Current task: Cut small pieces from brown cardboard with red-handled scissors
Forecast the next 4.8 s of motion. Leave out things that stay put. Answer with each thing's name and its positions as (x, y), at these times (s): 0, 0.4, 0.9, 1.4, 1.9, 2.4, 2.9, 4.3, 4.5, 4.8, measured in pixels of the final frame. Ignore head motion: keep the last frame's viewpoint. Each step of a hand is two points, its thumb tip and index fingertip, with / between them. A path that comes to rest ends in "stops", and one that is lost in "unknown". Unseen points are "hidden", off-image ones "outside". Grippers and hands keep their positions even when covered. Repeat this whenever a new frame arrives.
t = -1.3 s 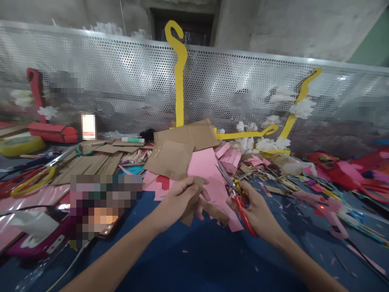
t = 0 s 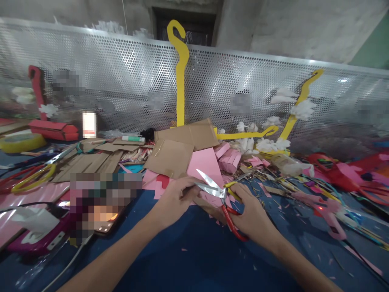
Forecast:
red-handled scissors: (223, 195) (236, 190) (238, 188) (236, 188) (235, 187) (238, 185) (236, 186) (225, 194) (222, 194) (221, 195)
short brown cardboard piece: (193, 190) (195, 190) (178, 174) (180, 177) (180, 177) hidden hidden hidden hidden hidden
brown cardboard strip: (213, 211) (213, 211) (213, 211) (213, 207) (209, 199) (211, 179) (203, 181) (191, 165) (184, 166) (185, 168)
left hand: (200, 189)/(207, 192) (205, 189)/(206, 190) (190, 193)/(198, 184) (200, 207)/(202, 201) (198, 196)/(199, 199) (201, 183)/(201, 190) (195, 175)/(193, 178) (200, 180)/(188, 182) (200, 181)/(196, 179) (203, 185)/(202, 182)
right hand: (222, 205)/(225, 196) (226, 196)/(228, 187) (226, 193)/(229, 187) (226, 194)/(229, 187) (225, 194)/(229, 187) (230, 195)/(228, 190) (229, 196)/(228, 191) (219, 205)/(222, 200) (219, 206)/(224, 201) (221, 206)/(224, 196)

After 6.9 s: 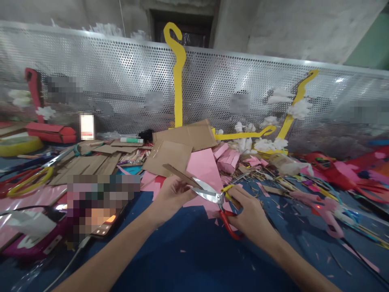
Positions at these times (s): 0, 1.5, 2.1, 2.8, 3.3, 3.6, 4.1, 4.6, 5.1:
brown cardboard strip: (182, 176) (184, 177) (186, 179) (186, 180) (187, 180) (187, 177) (190, 182) stops
left hand: (201, 190)/(200, 185) (198, 187)/(201, 185) (197, 191)/(200, 193) (197, 190)/(200, 189) (199, 191)/(200, 188) (196, 185)/(197, 182) (199, 190)/(201, 192) (198, 194)/(201, 197) (198, 194)/(201, 197)
right hand: (222, 209)/(227, 205) (217, 211)/(226, 199) (220, 209)/(225, 204) (218, 210)/(225, 205) (219, 206)/(227, 205) (218, 205)/(227, 201) (221, 209)/(220, 198) (219, 211)/(224, 205) (224, 212)/(225, 207)

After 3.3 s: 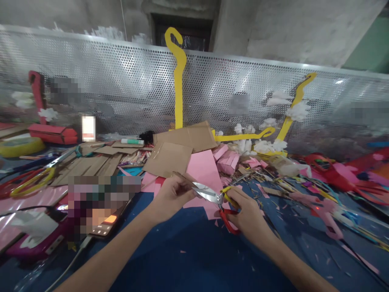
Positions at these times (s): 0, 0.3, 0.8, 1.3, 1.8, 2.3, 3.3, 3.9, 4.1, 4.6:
red-handled scissors: (219, 200) (221, 196) (217, 198) (217, 202) (218, 201) (217, 201) (226, 193) (228, 193) (228, 193) (220, 197)
brown cardboard strip: (187, 181) (188, 178) (191, 183) (191, 184) (192, 184) (191, 184) (198, 188) (189, 189) (194, 189) (185, 170)
left hand: (200, 191)/(200, 189) (196, 185)/(198, 182) (199, 191)/(201, 193) (199, 195)/(201, 198) (199, 195)/(201, 198) (201, 194)/(203, 194) (197, 181)/(194, 188) (188, 177)/(193, 178) (195, 186)/(196, 177) (193, 176)/(190, 182)
right hand: (219, 207)/(227, 206) (218, 206)/(227, 202) (221, 210)/(220, 199) (220, 212)/(224, 206) (224, 213)/(225, 208) (226, 213)/(225, 208) (218, 206)/(224, 196) (219, 200)/(224, 194) (219, 201)/(223, 193) (215, 209)/(219, 204)

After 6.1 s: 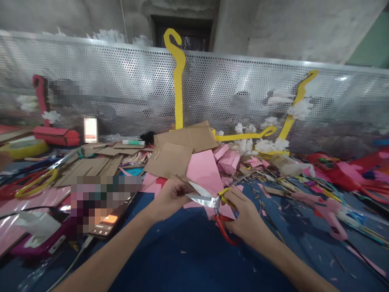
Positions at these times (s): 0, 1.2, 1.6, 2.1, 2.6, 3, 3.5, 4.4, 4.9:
red-handled scissors: (216, 204) (225, 194) (225, 193) (220, 193) (219, 195) (220, 196) (221, 196) (221, 197) (229, 192)
brown cardboard strip: (186, 184) (191, 179) (192, 177) (180, 171) (184, 176) (185, 174) (185, 176) (184, 177) (191, 176)
left hand: (200, 200)/(200, 204) (195, 182)/(191, 189) (194, 181)/(190, 167) (191, 179)/(190, 176) (196, 185)/(195, 183) (195, 183)/(195, 181) (195, 185)/(194, 184) (196, 188)/(194, 186) (196, 184)/(193, 175)
right hand: (221, 215)/(222, 208) (218, 206)/(222, 193) (218, 202)/(222, 196) (222, 204)/(222, 195) (224, 206)/(223, 193) (223, 205)/(223, 192) (226, 206)/(224, 196) (227, 205)/(225, 198) (223, 201)/(232, 200)

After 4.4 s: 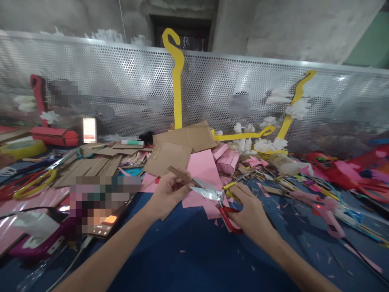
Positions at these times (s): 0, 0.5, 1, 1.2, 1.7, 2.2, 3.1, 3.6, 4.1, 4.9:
red-handled scissors: (220, 196) (228, 191) (227, 190) (227, 189) (224, 192) (216, 197) stops
left hand: (196, 187)/(193, 185) (195, 183)/(192, 174) (191, 181)/(190, 173) (186, 171)/(182, 179) (191, 178)/(183, 174) (197, 187)/(195, 184) (200, 193)/(197, 187) (199, 193)/(197, 188) stops

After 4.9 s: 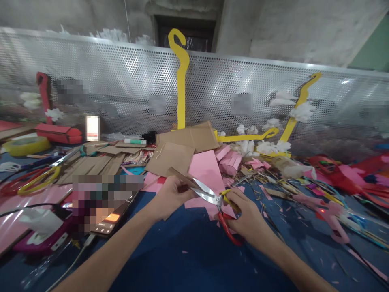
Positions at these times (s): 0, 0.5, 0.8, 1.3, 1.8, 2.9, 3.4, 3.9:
brown cardboard strip: (184, 178) (185, 179) (185, 177) (185, 174) (185, 184) (194, 179) stops
left hand: (200, 194)/(202, 191) (201, 192)/(203, 191) (201, 191)/(203, 190) (201, 188)/(201, 187) (206, 202)/(207, 203) (202, 188)/(201, 186) stops

